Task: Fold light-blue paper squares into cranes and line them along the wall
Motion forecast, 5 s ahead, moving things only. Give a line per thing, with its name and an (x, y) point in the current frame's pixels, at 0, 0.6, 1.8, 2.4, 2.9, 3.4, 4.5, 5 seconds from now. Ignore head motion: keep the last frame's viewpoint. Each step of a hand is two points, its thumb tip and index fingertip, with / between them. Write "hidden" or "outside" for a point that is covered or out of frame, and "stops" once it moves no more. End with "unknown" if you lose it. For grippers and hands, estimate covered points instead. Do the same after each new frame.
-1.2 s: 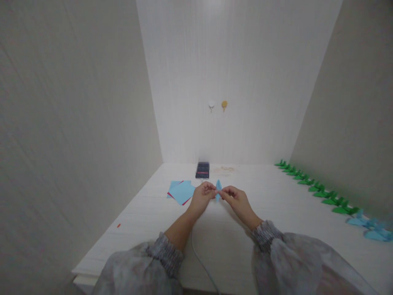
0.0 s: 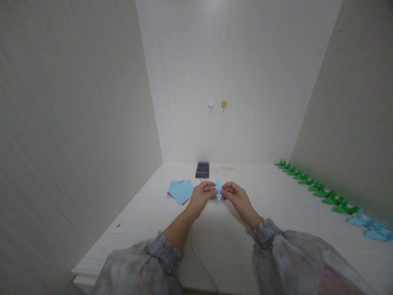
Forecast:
left hand: (219, 191)/(215, 186) (218, 192)/(214, 186) (217, 196)/(217, 192) (219, 196)/(215, 191) (218, 196)/(209, 186) (219, 195)/(208, 184) (219, 193)/(216, 191) (221, 199)/(216, 187)

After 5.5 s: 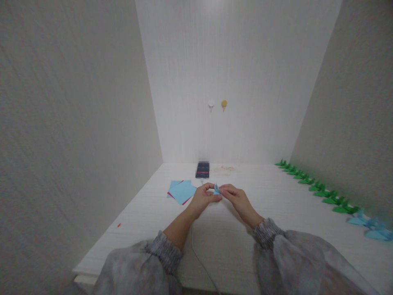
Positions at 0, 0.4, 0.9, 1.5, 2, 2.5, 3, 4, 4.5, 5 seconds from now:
light-blue folded paper crane: (217, 191) (217, 195) (218, 198) stops

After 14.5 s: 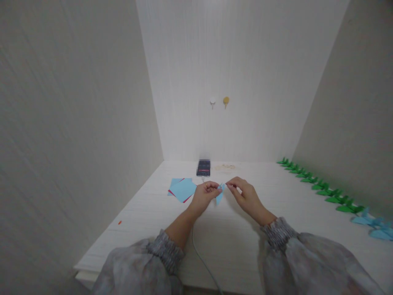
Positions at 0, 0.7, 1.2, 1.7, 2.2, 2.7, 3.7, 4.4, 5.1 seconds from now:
left hand: (222, 190)/(220, 187) (222, 190)/(220, 188) (223, 190)/(221, 188) (223, 191)/(221, 188) (223, 191)/(221, 189) (223, 191)/(221, 189) (223, 192)/(222, 190) (224, 190)/(222, 195) (222, 187)/(221, 195)
right hand: (229, 186)/(226, 188) (227, 189)/(226, 190) (228, 188)/(226, 190) (229, 187)/(227, 189) (228, 187)/(227, 191) (228, 187)/(227, 191) (227, 187)/(225, 187) (226, 192)/(228, 196) (225, 192)/(227, 196)

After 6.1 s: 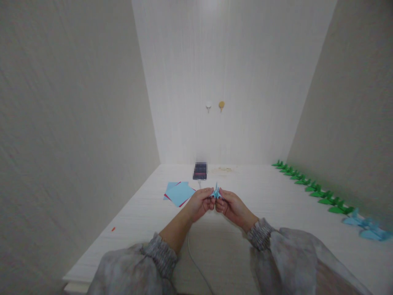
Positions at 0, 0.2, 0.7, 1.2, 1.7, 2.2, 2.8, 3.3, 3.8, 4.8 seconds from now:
light-blue folded paper crane: (216, 193) (217, 193) (215, 191) (214, 190) (213, 188) (216, 186) (214, 185) (221, 185) stops
right hand: (220, 189)/(220, 199) (220, 188)/(221, 198) (222, 187)/(222, 198) (224, 186)/(227, 197) (227, 183)/(220, 191) (225, 189)/(219, 185) (222, 189)/(222, 183) (225, 187)/(226, 191) stops

